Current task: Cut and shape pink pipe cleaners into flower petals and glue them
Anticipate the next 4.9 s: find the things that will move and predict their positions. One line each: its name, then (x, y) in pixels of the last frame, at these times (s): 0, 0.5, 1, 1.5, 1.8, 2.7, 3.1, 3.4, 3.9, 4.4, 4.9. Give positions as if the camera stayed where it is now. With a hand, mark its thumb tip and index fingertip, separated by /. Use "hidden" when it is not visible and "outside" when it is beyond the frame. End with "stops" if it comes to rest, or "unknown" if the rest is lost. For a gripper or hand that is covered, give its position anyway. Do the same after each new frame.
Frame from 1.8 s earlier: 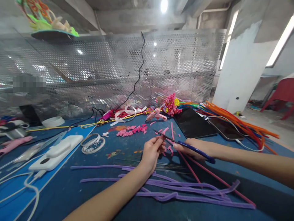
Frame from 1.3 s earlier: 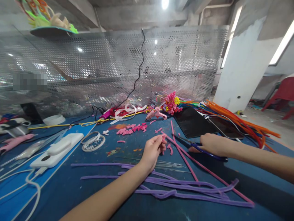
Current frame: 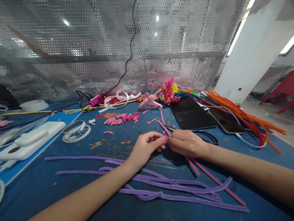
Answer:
long pink pipe cleaner: (202, 168) (202, 168) (202, 168) (202, 168) (202, 168) (174, 130) (193, 129) (187, 136) (196, 136) (195, 138) (187, 133)
small pink pipe cleaner petal: (166, 139) (166, 141) (166, 146) (117, 119) (118, 118) stops
pink pipe cleaner scraps: (160, 144) (160, 144) (160, 144) (160, 144) (160, 144) (162, 143) (149, 126) (153, 124) stops
left hand: (166, 138)/(167, 141) (167, 141)/(166, 145) (168, 143)/(167, 149) (121, 117)/(122, 115) (157, 150)/(157, 153) (159, 144)/(163, 143) (152, 133)/(155, 121) (161, 140)/(162, 143) (167, 149)/(169, 142) (173, 154)/(175, 142) (162, 139)/(162, 133)
right hand: (170, 143)/(174, 148) (168, 145)/(168, 149) (168, 147)/(170, 152) (168, 136)/(166, 136) (169, 141)/(167, 143) (179, 130)/(177, 133) (176, 132)/(168, 129) (173, 135)/(166, 133) (172, 141)/(170, 144) (173, 140)/(177, 145) (173, 136)/(171, 136)

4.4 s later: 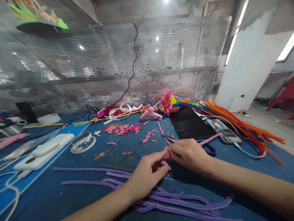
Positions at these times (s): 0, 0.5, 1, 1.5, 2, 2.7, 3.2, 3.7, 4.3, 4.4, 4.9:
long pink pipe cleaner: (191, 148) (183, 144) (180, 146) (178, 143) (179, 144) (175, 154) (171, 147) (169, 149) (169, 147) (169, 146) (170, 150)
left hand: (169, 164)/(172, 152) (160, 149)/(160, 144) (170, 160)/(175, 163) (164, 151)/(167, 150) (163, 153)/(167, 150) (168, 154)/(169, 150) (162, 150)/(163, 148) (164, 152)/(163, 150) (163, 150)/(152, 147) (163, 149)/(151, 148) (163, 150)/(150, 149)
right hand: (170, 151)/(175, 156) (170, 146)/(168, 147) (172, 149)/(174, 153) (173, 145)/(168, 144) (171, 148)/(168, 149) (168, 151)/(167, 150) (165, 152)/(165, 147) (166, 153)/(163, 144) (168, 150)/(164, 149) (168, 148)/(164, 149) (169, 151)/(166, 155)

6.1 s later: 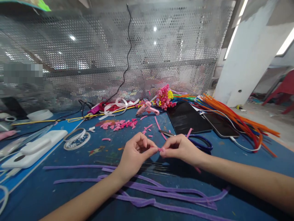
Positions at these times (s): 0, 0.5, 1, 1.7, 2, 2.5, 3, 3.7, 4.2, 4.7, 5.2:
long pink pipe cleaner: (163, 150) (162, 147) (160, 155) (162, 160) (163, 158) (162, 149) (161, 152) (161, 150) (162, 149) (163, 151) (161, 157)
left hand: (158, 148)/(145, 148) (158, 145)/(149, 143) (158, 146)/(157, 145) (162, 150)/(152, 149) (163, 150)/(152, 148) (159, 145)/(159, 146) (158, 150)/(156, 153) (162, 151)/(159, 151) (160, 146)/(161, 148) (158, 145)/(160, 149) (160, 153)/(162, 158)
right hand: (159, 155)/(163, 156) (159, 149)/(163, 153) (158, 149)/(159, 147) (158, 157)/(162, 157) (160, 156)/(164, 156) (163, 145)/(164, 145) (163, 146)/(162, 150) (162, 149)/(161, 151) (162, 145)/(162, 146) (162, 144)/(159, 148) (161, 150)/(158, 152)

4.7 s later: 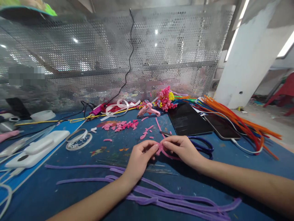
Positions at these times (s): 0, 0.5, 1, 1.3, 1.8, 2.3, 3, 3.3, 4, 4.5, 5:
long pink pipe cleaner: (164, 152) (163, 157) (165, 170) (163, 175) (160, 158) (159, 159) (162, 164) (162, 167) (171, 146) (164, 149) (163, 151)
left hand: (159, 146)/(161, 150) (162, 154)/(163, 159) (152, 140)/(150, 141) (154, 142)/(151, 142) (150, 140)/(148, 143) (152, 141)/(150, 143) (161, 149)/(161, 149) (164, 152)/(165, 154) (168, 159)/(170, 162) (158, 150)/(157, 150) (160, 158)/(159, 158)
right hand: (163, 145)/(161, 149) (163, 151)/(160, 153) (167, 163)/(160, 167) (165, 187)/(163, 186) (160, 164)/(162, 184) (160, 167)/(160, 186) (166, 145)/(160, 143) (169, 147)/(165, 147) (182, 128)/(172, 125) (168, 154)/(169, 160) (168, 159)/(168, 161)

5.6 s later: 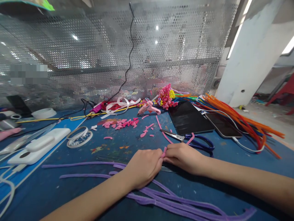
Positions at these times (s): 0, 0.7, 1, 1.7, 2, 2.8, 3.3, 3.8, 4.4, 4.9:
blue-handled scissors: (187, 138) (187, 138) (187, 138) (187, 138) (187, 138) (189, 143) (194, 135) (158, 148) (171, 146) (172, 141)
long pink pipe cleaner: (165, 152) (165, 156) (169, 165) (197, 177) (194, 177) (151, 118) (146, 114) (153, 115) (160, 118) (160, 118)
small pink pipe cleaner petal: hidden hidden hidden hidden hidden (145, 132) (139, 132) (141, 134) (144, 136) (144, 136)
left hand: (163, 159)/(160, 164) (162, 156)/(158, 167) (161, 163)/(160, 160) (161, 163)/(165, 158) (163, 159)/(159, 166) (148, 135)/(147, 137) (141, 134)/(140, 134) (143, 137)/(143, 137) (146, 138)/(146, 138) (145, 133)/(145, 137)
right hand: (164, 160)/(166, 162) (164, 158)/(168, 164) (164, 163)/(168, 169) (171, 159)/(174, 160) (169, 160)/(172, 163) (201, 152)/(193, 145) (184, 136)/(192, 137) (151, 150)/(169, 156) (166, 148)/(180, 149) (182, 109)/(183, 107)

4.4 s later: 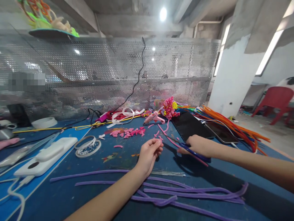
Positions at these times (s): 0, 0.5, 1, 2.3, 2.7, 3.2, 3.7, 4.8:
long pink pipe cleaner: (168, 126) (168, 126) (168, 126) (161, 129) (171, 146) (171, 146) (174, 145) (172, 147)
small pink pipe cleaner petal: (160, 140) (160, 140) (131, 132) (135, 133) stops
left hand: (163, 142)/(161, 142) (161, 137)/(160, 142) (133, 134)/(134, 135) (154, 138)/(157, 136) (171, 146)/(172, 146) (171, 146)/(171, 145) (176, 154)/(177, 149) (173, 149)/(173, 144)
right hand: (179, 151)/(191, 153) (186, 118)/(186, 116) (182, 115)/(182, 111) (165, 131)/(163, 131) (173, 149)/(172, 151) (174, 148)/(173, 151) (176, 148)/(175, 151) (176, 146)/(175, 149)

